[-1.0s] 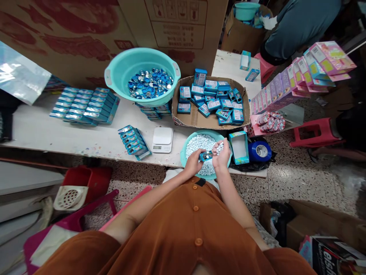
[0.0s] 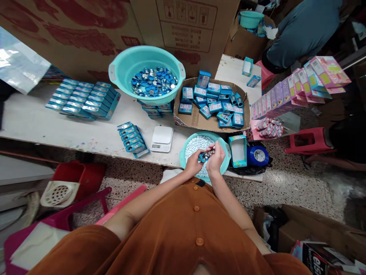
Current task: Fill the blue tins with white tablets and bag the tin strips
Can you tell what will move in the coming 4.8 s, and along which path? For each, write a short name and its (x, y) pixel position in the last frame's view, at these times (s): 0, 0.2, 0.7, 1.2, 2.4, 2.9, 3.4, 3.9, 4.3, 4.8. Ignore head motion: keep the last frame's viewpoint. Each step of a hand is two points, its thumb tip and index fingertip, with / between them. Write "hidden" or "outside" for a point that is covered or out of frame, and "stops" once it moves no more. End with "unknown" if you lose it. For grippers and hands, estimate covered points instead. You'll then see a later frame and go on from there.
small blue tin: (204, 157) (204, 157) (205, 157) (205, 153) (159, 132) (149, 130) (128, 142) (125, 142) (125, 141) (128, 140)
left hand: (203, 161)/(206, 153) (205, 161)/(206, 154) (205, 162)/(207, 154) (204, 158)/(203, 150) (159, 136)/(158, 130) (151, 135)/(149, 130) (131, 146)/(127, 140) (128, 147)/(124, 141) (129, 145)/(125, 140) (130, 144)/(128, 140)
right hand: (219, 142)/(211, 148) (218, 144)/(211, 148) (222, 143)/(212, 149) (241, 146)/(230, 150) (219, 168)/(213, 170) (197, 167)/(193, 169) (162, 157)/(164, 147) (162, 160)/(166, 147) (163, 159)/(165, 147) (160, 159)/(163, 148)

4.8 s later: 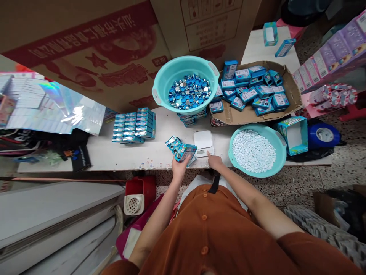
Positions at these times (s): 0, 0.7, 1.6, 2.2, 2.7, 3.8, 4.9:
small blue tin: (186, 152) (193, 139) (202, 137) stops
left hand: (190, 156)/(185, 152) (197, 142)/(192, 141) (202, 153)/(191, 143) (204, 141)/(196, 128) (191, 158)/(186, 150) (184, 171)/(179, 165) (177, 174)/(172, 170)
right hand: (210, 162)/(208, 151) (218, 166)/(218, 158) (223, 167)/(221, 163) (227, 172)/(226, 168) (242, 157)/(244, 153) (203, 138)/(203, 138) (198, 133)/(198, 133)

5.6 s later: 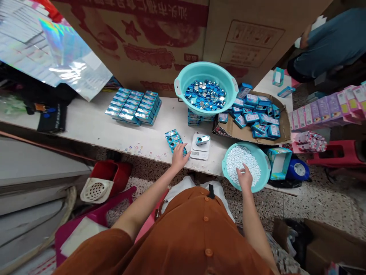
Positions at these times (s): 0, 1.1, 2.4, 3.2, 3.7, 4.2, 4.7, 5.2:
small blue tin: (202, 140) (203, 140) (245, 173) (262, 183) (238, 176) (204, 142) (201, 141) (201, 140)
left hand: (190, 151)/(188, 144) (202, 139)/(210, 137) (245, 177)/(251, 170) (219, 182)/(218, 171) (232, 185)/(236, 168) (202, 147)/(203, 141) (198, 148)/(198, 137) (180, 177)/(178, 169)
right hand: (238, 168)/(243, 164) (244, 191)/(245, 187) (244, 182)/(258, 171) (259, 187)/(266, 185) (234, 180)/(237, 174) (239, 182)/(247, 176) (237, 188)/(239, 184) (231, 169)/(231, 167)

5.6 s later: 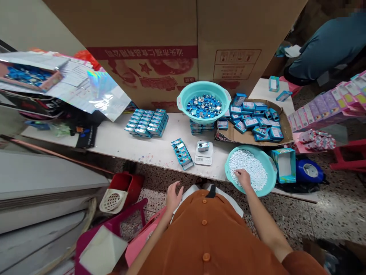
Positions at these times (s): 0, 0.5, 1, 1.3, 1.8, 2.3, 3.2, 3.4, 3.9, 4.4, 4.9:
left hand: (182, 188)/(180, 183) (186, 191)/(184, 186) (176, 191)/(174, 187) (173, 186)/(171, 183) (175, 178)/(174, 176) (172, 179)/(171, 177) (167, 183)/(166, 182) (167, 183)/(166, 181) (167, 183)/(166, 181) (167, 182)/(166, 181) (171, 183)/(170, 181)
right hand: (235, 172)/(234, 173) (234, 159)/(231, 160) (202, 145)/(199, 146) (207, 144)/(207, 142) (240, 164)/(239, 166) (220, 155)/(218, 153) (211, 153)/(209, 146) (212, 153)/(212, 146) (211, 154)/(211, 146) (209, 151)/(210, 145) (204, 150)/(202, 144)

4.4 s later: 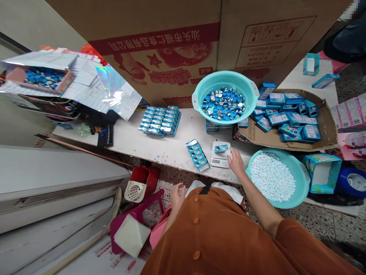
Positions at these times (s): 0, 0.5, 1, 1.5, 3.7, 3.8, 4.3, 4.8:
small blue tin: (221, 148) (220, 148) (210, 168) (204, 171) (202, 166) stops
left hand: (184, 187)/(184, 185) (188, 188)/(188, 185) (198, 179)/(197, 176) (199, 178)/(197, 172) (192, 182)/(190, 182) (193, 183)/(191, 183) (193, 184)/(190, 180) (198, 174)/(199, 174)
right hand: (229, 156)/(229, 148) (223, 153)/(220, 147) (215, 171)/(208, 167) (206, 174)/(202, 171) (213, 118)/(215, 114) (216, 115)/(217, 113) (219, 106)/(220, 113) (197, 176)/(200, 178)

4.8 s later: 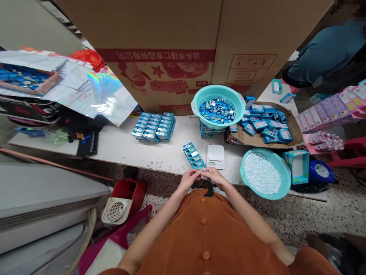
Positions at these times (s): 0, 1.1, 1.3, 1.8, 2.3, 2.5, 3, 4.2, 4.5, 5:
handful of shiny blue caps: hidden (208, 184) (206, 180) (198, 178) (205, 177) (205, 176) (221, 178) (214, 176) (207, 178) (206, 180)
left hand: (201, 171)/(201, 172) (187, 156)/(188, 156) (189, 160)/(191, 156) (202, 173)/(200, 173) (199, 175)/(199, 174) (195, 176)/(195, 177) (190, 158)/(193, 159) (193, 161)/(194, 157) (206, 176)/(207, 171) (204, 176)/(202, 173)
right hand: (200, 172)/(202, 175) (208, 174)/(209, 175) (206, 170)/(207, 172) (197, 169)/(199, 170) (198, 167)/(203, 170) (199, 167)/(204, 172) (217, 168)/(219, 173) (213, 166)/(212, 171) (206, 167)/(206, 173) (204, 169)/(202, 175)

